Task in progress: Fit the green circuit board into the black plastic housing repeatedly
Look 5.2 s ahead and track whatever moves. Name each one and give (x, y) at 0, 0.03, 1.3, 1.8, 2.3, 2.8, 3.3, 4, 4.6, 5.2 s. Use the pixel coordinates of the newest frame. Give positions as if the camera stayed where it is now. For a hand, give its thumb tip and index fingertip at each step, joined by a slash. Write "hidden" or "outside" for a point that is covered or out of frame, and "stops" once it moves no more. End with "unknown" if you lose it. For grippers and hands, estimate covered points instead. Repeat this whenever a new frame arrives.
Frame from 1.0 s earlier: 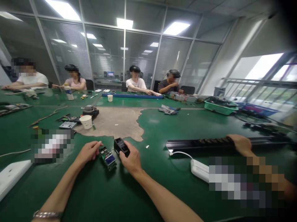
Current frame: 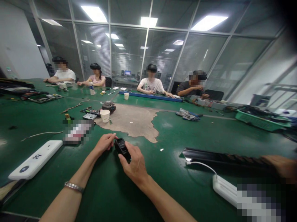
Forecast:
black plastic housing: (123, 150) (122, 151) (136, 139) (137, 144) (130, 141) (125, 142) (126, 147) (129, 140) (135, 145) (135, 140)
right hand: (122, 156)/(124, 143) (122, 156)/(124, 143) (137, 145)/(140, 135) (138, 150)/(142, 138) (134, 147)/(136, 137) (126, 149)/(128, 138) (126, 155)/(131, 140) (132, 149)/(136, 136) (137, 148)/(139, 138) (137, 142)/(139, 135)

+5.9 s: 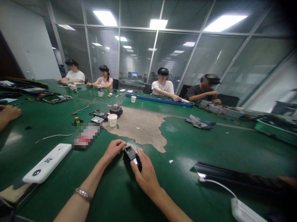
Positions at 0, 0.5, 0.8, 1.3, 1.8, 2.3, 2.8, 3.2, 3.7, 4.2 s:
black plastic housing: (132, 158) (136, 153) (148, 151) (147, 156) (146, 149) (136, 154) (133, 158) (131, 158) (146, 150) (147, 153)
right hand: (135, 164)/(137, 149) (140, 160)/(143, 147) (150, 155)/(151, 145) (151, 163)/(151, 149) (148, 152)/(149, 144) (139, 159)/(139, 147) (135, 168)/(135, 153) (134, 168)/(133, 153) (149, 155)/(151, 143) (150, 158)/(150, 148)

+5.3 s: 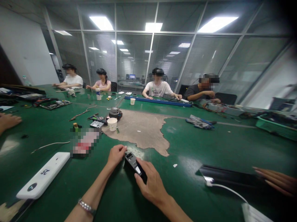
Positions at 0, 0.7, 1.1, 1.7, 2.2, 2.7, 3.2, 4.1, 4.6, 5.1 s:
black plastic housing: (135, 166) (151, 158) (150, 159) (137, 160) (135, 166) (135, 165) (153, 156) (141, 162) (138, 162) (135, 163)
right hand: (139, 175)/(137, 159) (155, 162)/(154, 152) (155, 165)/(153, 153) (142, 169)/(141, 155) (138, 177)/(138, 159) (139, 173)/(136, 159) (156, 161)/(155, 150) (142, 169)/(141, 152) (139, 167)/(139, 153) (137, 169)/(136, 154)

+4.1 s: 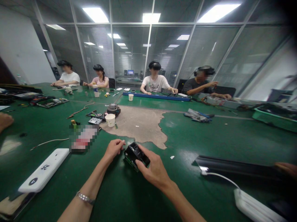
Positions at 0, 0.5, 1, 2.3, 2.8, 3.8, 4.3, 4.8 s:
black plastic housing: (137, 155) (135, 155) (132, 155) (130, 160) (132, 155) (137, 152) (129, 162) (135, 152)
right hand: (139, 161)/(138, 145) (136, 159)/(136, 146) (134, 161)/(133, 147) (134, 170)/(130, 154) (133, 161)/(135, 149) (140, 160)/(140, 146) (129, 172)/(131, 155) (138, 157)/(136, 146)

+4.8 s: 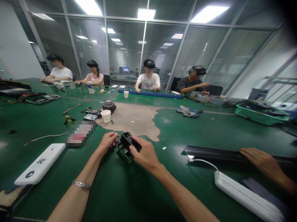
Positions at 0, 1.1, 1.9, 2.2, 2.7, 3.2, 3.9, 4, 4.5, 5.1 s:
black plastic housing: (130, 142) (126, 147) (130, 143) (139, 140) (138, 141) (125, 149) (124, 151) (124, 152) (139, 142) (137, 140)
right hand: (133, 147)/(131, 137) (128, 153)/(127, 141) (132, 147)/(131, 137) (142, 145)/(141, 135) (140, 145)/(140, 137) (127, 151)/(126, 143) (127, 158)/(126, 146) (127, 157)/(126, 145) (142, 146)/(141, 136) (140, 143)/(141, 135)

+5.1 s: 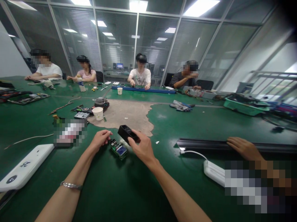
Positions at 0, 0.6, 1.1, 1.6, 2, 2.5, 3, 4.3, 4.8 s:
black plastic housing: (129, 135) (117, 148) (117, 143) (130, 139) (130, 137) (117, 144) (116, 149) (124, 138) (117, 149)
right hand: (131, 138)/(132, 130) (119, 156)/(121, 140) (121, 149)/(121, 136) (131, 144)/(134, 132) (132, 141)/(132, 133) (118, 149)/(118, 139) (117, 156)/(120, 141) (126, 142)/(126, 133) (119, 156)/(120, 140)

